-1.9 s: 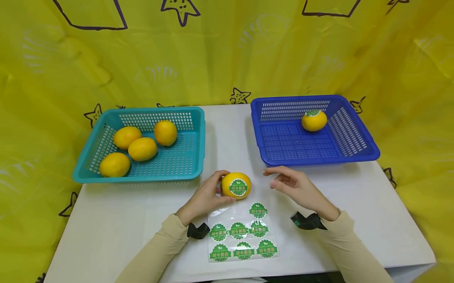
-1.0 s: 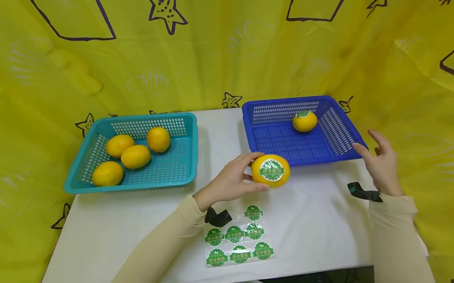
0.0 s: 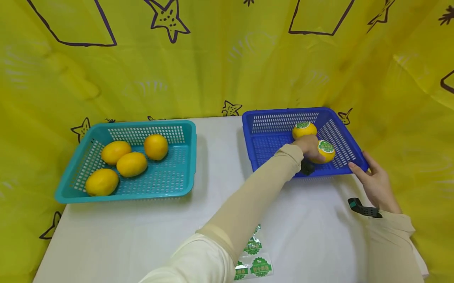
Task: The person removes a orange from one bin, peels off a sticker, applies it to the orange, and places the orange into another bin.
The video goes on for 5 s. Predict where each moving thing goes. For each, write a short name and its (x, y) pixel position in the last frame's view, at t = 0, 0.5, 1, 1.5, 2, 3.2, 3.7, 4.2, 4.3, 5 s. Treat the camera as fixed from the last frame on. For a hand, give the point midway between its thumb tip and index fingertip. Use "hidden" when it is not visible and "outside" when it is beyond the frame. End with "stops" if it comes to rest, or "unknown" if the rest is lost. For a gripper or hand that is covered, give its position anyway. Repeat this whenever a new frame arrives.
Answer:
orange with green sticker: (323, 152) (323, 157) (323, 159) (319, 162) stops
left hand: (325, 154) (324, 159) (320, 159) (275, 169) (150, 176) (63, 193) (71, 190) stops
right hand: (363, 158) (362, 158) (364, 158) (367, 157) (286, 161) (161, 146) (147, 138) (157, 143) (157, 145) (159, 152)

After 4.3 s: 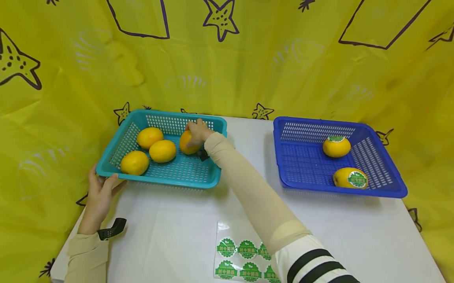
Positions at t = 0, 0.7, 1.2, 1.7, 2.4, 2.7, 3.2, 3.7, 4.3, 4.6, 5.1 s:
orange: (190, 141) (190, 146) (184, 145) (196, 154) (243, 181) (254, 191) (252, 195) (253, 194) (252, 187) (254, 186) (256, 183)
left hand: (111, 167) (109, 165) (109, 166) (109, 167) (111, 166) (112, 167) (110, 167) (107, 182) (207, 214) (224, 219) (230, 224)
right hand: (188, 137) (189, 145) (184, 142) (199, 151) (247, 180) (258, 189) (256, 194) (257, 192) (261, 189) (264, 187) (280, 202)

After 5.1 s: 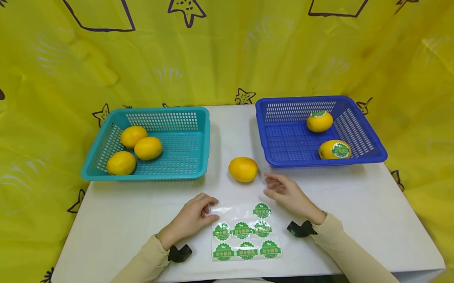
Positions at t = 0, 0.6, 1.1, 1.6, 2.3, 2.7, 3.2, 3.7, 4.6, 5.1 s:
round green sticker: (262, 211) (260, 208) (260, 210) (259, 206) (246, 184) (245, 175) (244, 172) (244, 172) (247, 175) (246, 179)
left hand: (221, 211) (222, 212) (221, 212) (219, 211) (242, 184) (242, 177) (241, 173) (241, 172) (240, 165) (242, 169)
right hand: (268, 185) (267, 207) (265, 209) (269, 204) (255, 181) (257, 178) (255, 175) (256, 174) (256, 177) (253, 169)

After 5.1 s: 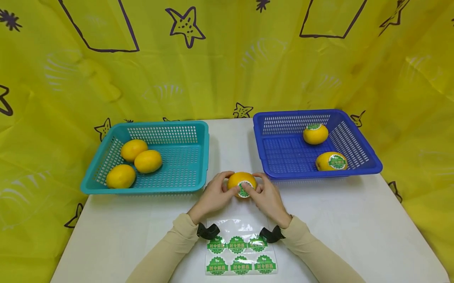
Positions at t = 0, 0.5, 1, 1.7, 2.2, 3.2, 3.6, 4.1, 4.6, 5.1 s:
orange: (242, 185) (241, 184) (240, 185) (238, 185) (239, 186) (240, 188) (257, 189) (289, 141) (297, 134) (297, 140)
round green sticker: (245, 189) (243, 188) (242, 188) (238, 187) (240, 189) (243, 191) (258, 192) (291, 139) (302, 129) (300, 136)
left hand: (241, 180) (239, 179) (241, 182) (237, 182) (236, 182) (242, 189) (257, 189) (289, 141) (300, 133) (299, 142)
right hand: (251, 180) (251, 179) (249, 185) (250, 183) (252, 184) (267, 196) (321, 180) (387, 153) (380, 160) (379, 159)

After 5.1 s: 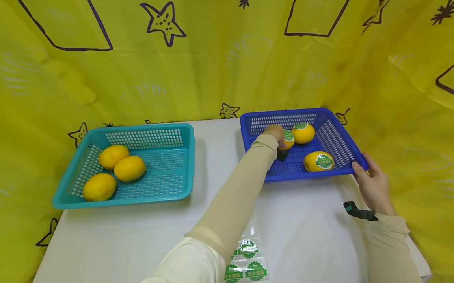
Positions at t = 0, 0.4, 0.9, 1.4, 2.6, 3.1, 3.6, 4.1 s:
left hand: (286, 142) (289, 137) (286, 134) (286, 153) (99, 203) (47, 203) (60, 196) (66, 194)
right hand: (365, 158) (365, 158) (365, 158) (367, 158) (243, 159) (160, 150) (129, 154) (131, 164)

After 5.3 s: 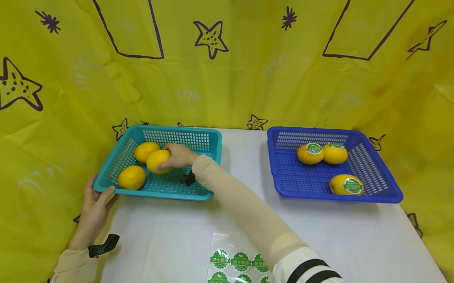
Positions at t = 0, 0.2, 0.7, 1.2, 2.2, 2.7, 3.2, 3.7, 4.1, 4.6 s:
orange: (160, 161) (162, 160) (171, 156) (195, 168) (250, 203) stops
left hand: (106, 180) (106, 180) (106, 181) (105, 181) (104, 182) (104, 183) (105, 183) (87, 185) (170, 220) (224, 235)
right hand: (163, 159) (164, 157) (173, 154) (199, 165) (253, 201) (251, 201) (252, 199) (259, 197) (270, 210) (240, 242)

